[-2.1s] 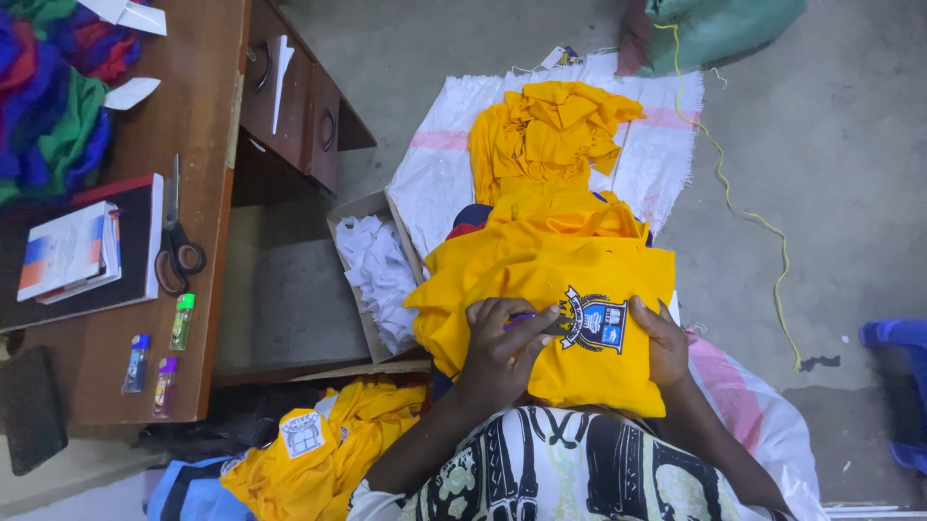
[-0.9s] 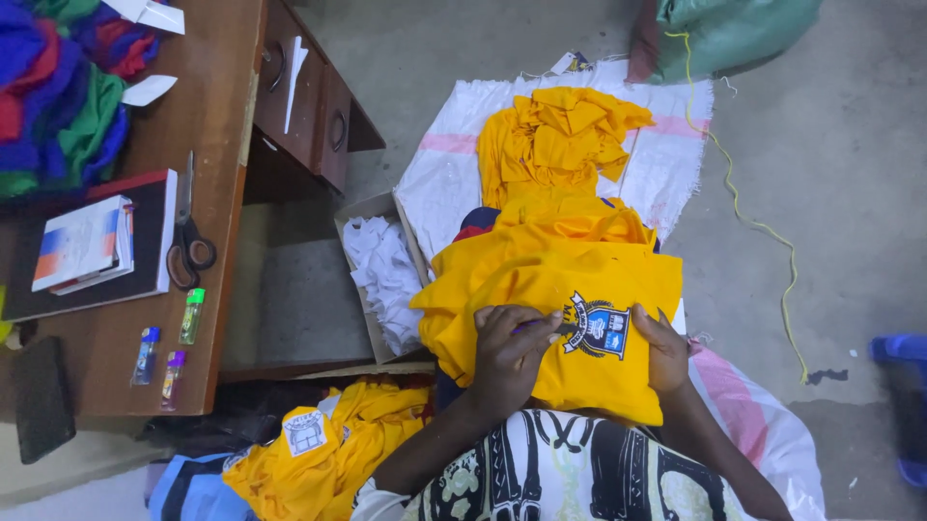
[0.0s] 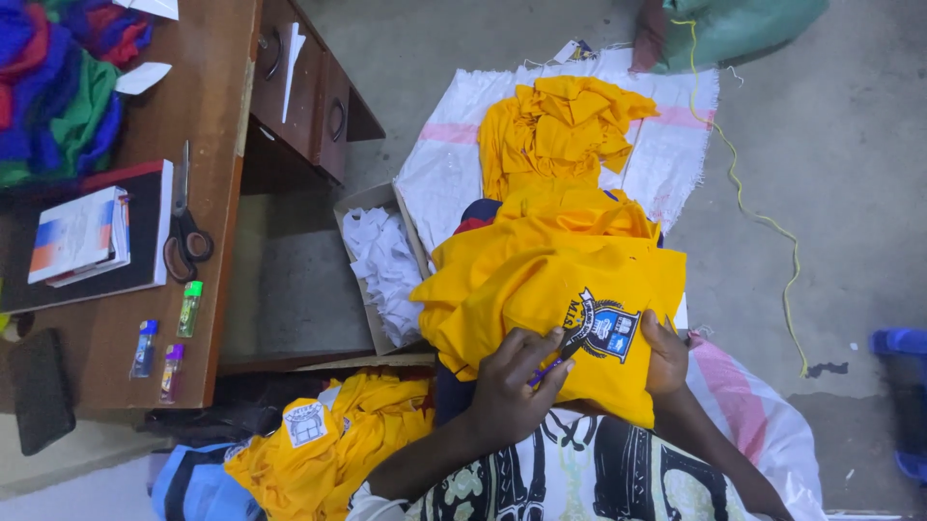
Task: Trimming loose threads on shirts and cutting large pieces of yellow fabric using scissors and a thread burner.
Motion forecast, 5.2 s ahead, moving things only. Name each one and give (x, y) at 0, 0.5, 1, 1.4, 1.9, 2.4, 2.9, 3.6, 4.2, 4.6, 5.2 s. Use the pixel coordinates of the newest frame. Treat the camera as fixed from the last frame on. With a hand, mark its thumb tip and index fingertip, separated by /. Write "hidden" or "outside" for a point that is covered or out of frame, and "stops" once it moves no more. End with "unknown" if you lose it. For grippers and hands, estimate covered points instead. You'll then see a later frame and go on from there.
purple thread snips: (552, 365) (551, 353) (552, 345) (550, 346) (548, 349) (554, 349) (556, 344) (558, 335) (552, 337) (552, 337) (535, 318)
left hand: (564, 367)/(560, 331) (564, 357)/(559, 326) (560, 346)/(560, 320) (564, 347)/(555, 319) (563, 352)/(555, 322) (567, 354)/(559, 323) (566, 355)/(560, 324) (563, 348)/(558, 322) (558, 343)/(554, 321) (559, 341)/(559, 313) (531, 324)/(553, 299)
right hand: (649, 318)/(614, 291) (647, 321)/(616, 295) (641, 318)/(606, 295) (645, 319)/(611, 298) (642, 324)/(607, 299) (643, 325)/(612, 297) (644, 324)/(611, 295) (638, 327)/(606, 302) (640, 326)/(606, 306) (633, 335)/(613, 303) (633, 330)/(608, 302)

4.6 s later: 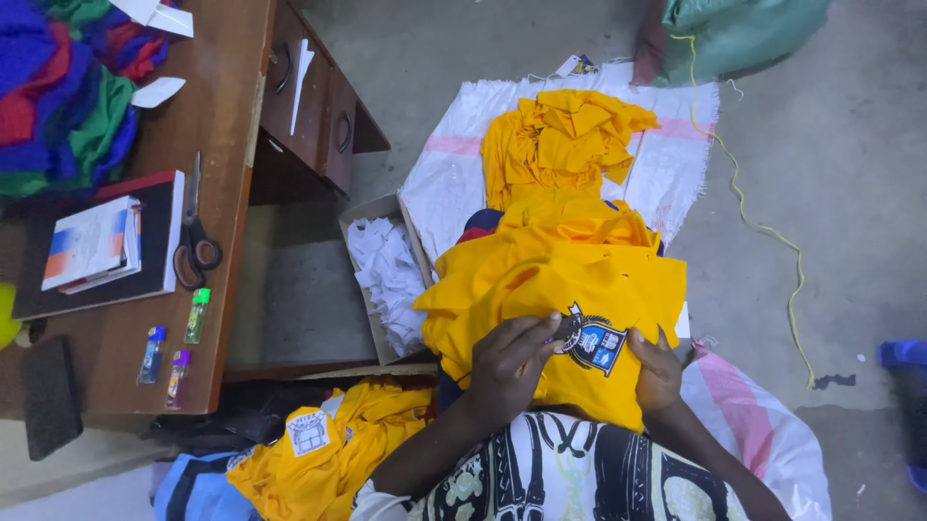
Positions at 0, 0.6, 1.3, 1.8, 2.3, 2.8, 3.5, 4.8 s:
purple thread snips: (553, 339) (536, 319) (546, 325) (535, 319) (533, 317) (538, 321) (538, 316) hidden
left hand: (560, 342)/(560, 314) (532, 325)/(554, 300) (555, 349)/(568, 333) (550, 334)/(559, 316) (554, 332)/(557, 310) (553, 337)/(563, 319) (558, 333)/(564, 316) (590, 478)/(621, 474)
right hand: (634, 337)/(614, 305) (634, 332)/(609, 304) (643, 331)/(623, 310) (635, 336)/(620, 315) (627, 340)/(611, 316) (621, 343)/(612, 328) (620, 335)/(613, 324) (638, 306)/(606, 318)

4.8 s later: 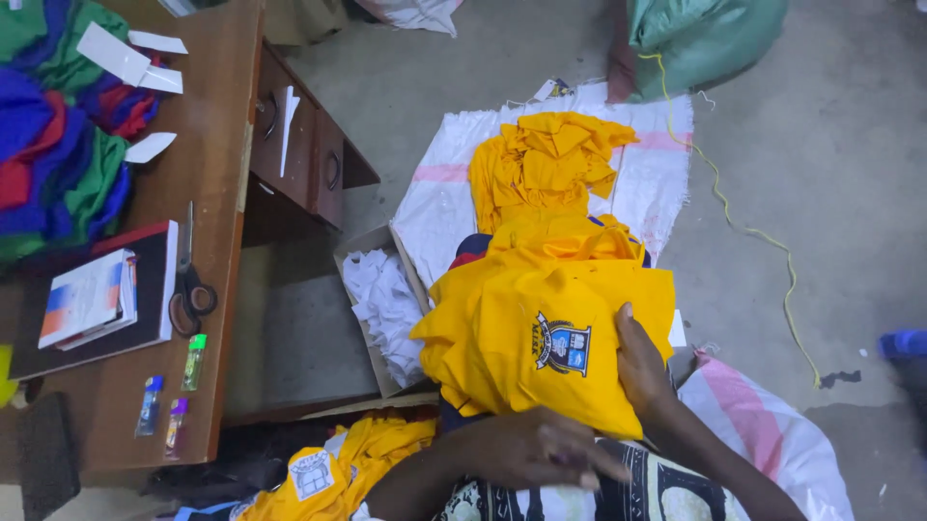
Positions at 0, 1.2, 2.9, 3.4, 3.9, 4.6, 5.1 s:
yellow polo shirt with crest: (545, 333) (550, 319) (503, 316) (521, 311) (537, 307) (555, 317) (558, 314)
purple thread snips: hidden hidden hidden (133, 393) (184, 381) stops
blue lighter: (149, 405) (149, 405) (149, 405) (149, 405) (134, 352) (560, 329) (554, 321)
left hand: (588, 486)/(619, 481) (550, 355)/(555, 317) (259, 340)/(231, 333) (182, 363)/(168, 357) (141, 351)/(153, 351) (567, 325)/(578, 353) (555, 310)/(565, 345)
right hand: (629, 311)/(600, 325) (640, 278)/(610, 269) (569, 324)/(537, 283) unknown

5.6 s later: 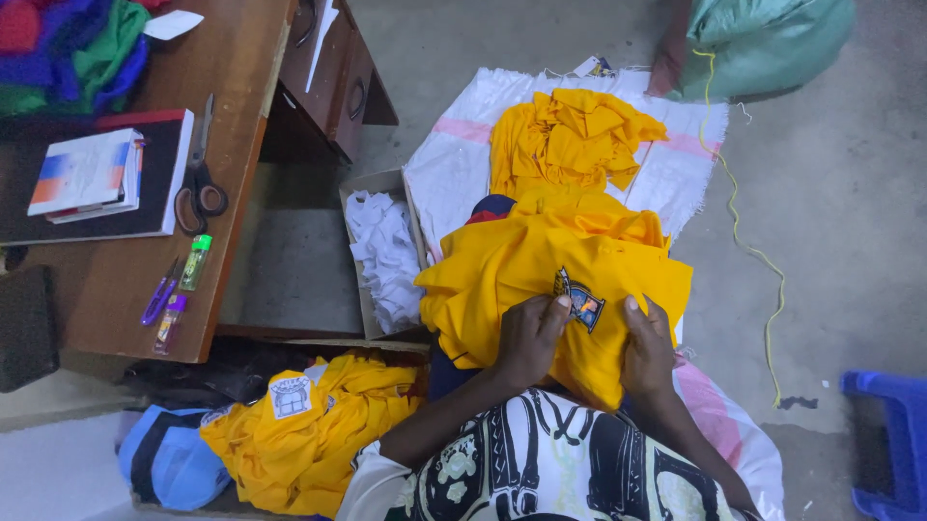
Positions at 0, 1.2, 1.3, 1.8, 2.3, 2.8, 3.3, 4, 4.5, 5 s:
yellow polo shirt with crest: (556, 301) (555, 302) (555, 301) (553, 302) (551, 303) (552, 304) (554, 311) (564, 303) (567, 327) (545, 301)
blue lighter: (559, 305) (534, 278) (536, 279) (541, 294) (557, 300) (517, 250) (495, 277) (525, 268) (496, 277) (155, 290)
left hand: (565, 295)/(558, 338) (533, 262)/(535, 301) (532, 267)/(532, 301) (541, 282)/(531, 319) (554, 295)/(537, 324) (528, 265)/(540, 263) (501, 289)/(488, 293) (529, 275)/(530, 268) (509, 286)/(514, 294) (199, 294)/(157, 275)
right hand: (638, 298)/(604, 298) (646, 303)/(614, 305) (652, 299)/(621, 295) (654, 292)/(628, 282) (645, 292)/(626, 285) (617, 278)/(593, 276) (637, 278)/(670, 266) (549, 202)/(557, 213) (562, 260)/(565, 256) (544, 322)/(526, 284)

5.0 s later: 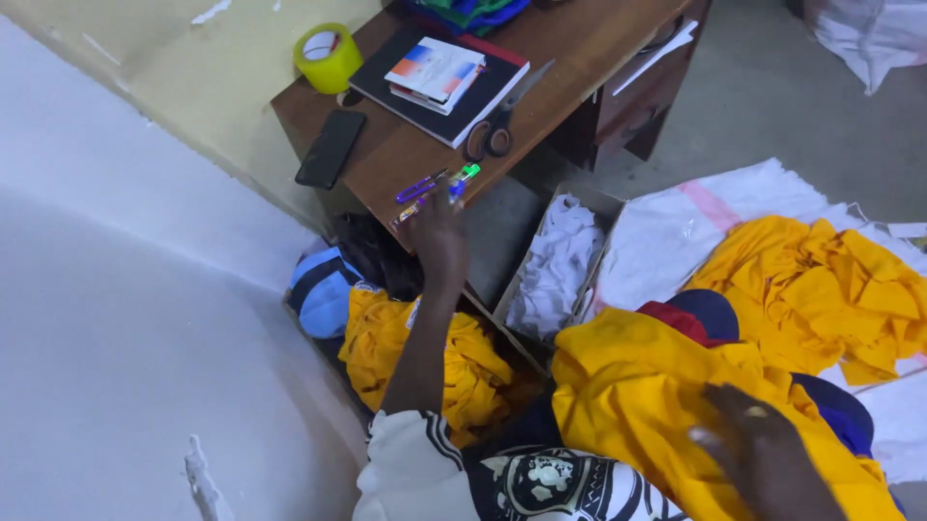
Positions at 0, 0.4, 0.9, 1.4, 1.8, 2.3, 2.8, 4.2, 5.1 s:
yellow polo shirt with crest: (695, 420) (693, 414) (713, 460) (639, 488) stops
purple thread snips: (420, 188) (420, 188) (448, 190) (763, 409) (827, 421) (803, 369) (728, 381) (715, 456) hidden
blue lighter: (453, 192) (394, 178) hidden hidden hidden hidden hidden (499, 211) (499, 211)
yellow polo shirt with crest: hidden hidden hidden (846, 457) (846, 457) (794, 421) outside outside outside
left hand: (457, 209)/(447, 178) (397, 182)/(388, 170) (437, 193)/(435, 195) (742, 399)/(751, 386) (808, 442)/(814, 454) (783, 388)/(787, 399) (727, 385)/(727, 391) (713, 442)/(729, 453) outside
right hand: (702, 445)/(709, 398) (642, 423)/(659, 391) (690, 472)/(686, 426) (770, 401)/(753, 411) (747, 422)/(746, 425) (752, 419)/(767, 425) (893, 430)/(888, 431) outside (850, 463)/(814, 440)

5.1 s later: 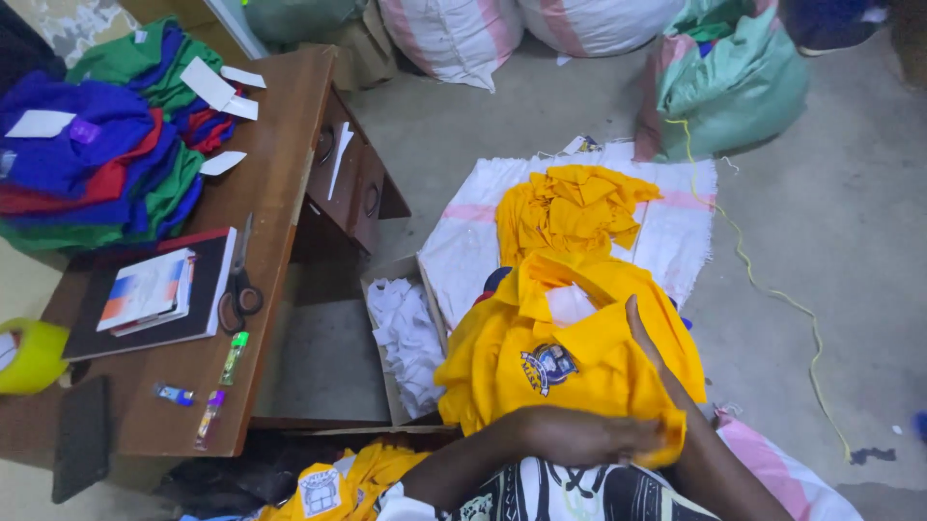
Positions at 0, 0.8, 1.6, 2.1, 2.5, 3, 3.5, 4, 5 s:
purple thread snips: hidden (504, 334) (516, 353) (518, 327) (562, 361) (568, 361) (568, 361) (569, 363) (566, 357)
yellow polo shirt with crest: (572, 355) (559, 347) (604, 397) (567, 378) (575, 350) (580, 343) (588, 340) (587, 342) (574, 344)
left hand: (656, 427)/(651, 469) (538, 338)/(533, 328) (553, 362)/(517, 371) (538, 327)/(529, 336) (569, 373)/(566, 327) (568, 372)/(569, 341) (569, 372)/(572, 342) (569, 373)/(570, 343) (564, 365)/(569, 349)
right hand: (604, 310)/(589, 311) (624, 303)/(574, 314) (625, 371)/(590, 345) (581, 397)/(564, 359) (628, 333)/(601, 321) (634, 326)/(606, 311) (640, 323)/(612, 300) (636, 324)/(606, 311) (631, 328)/(608, 315)

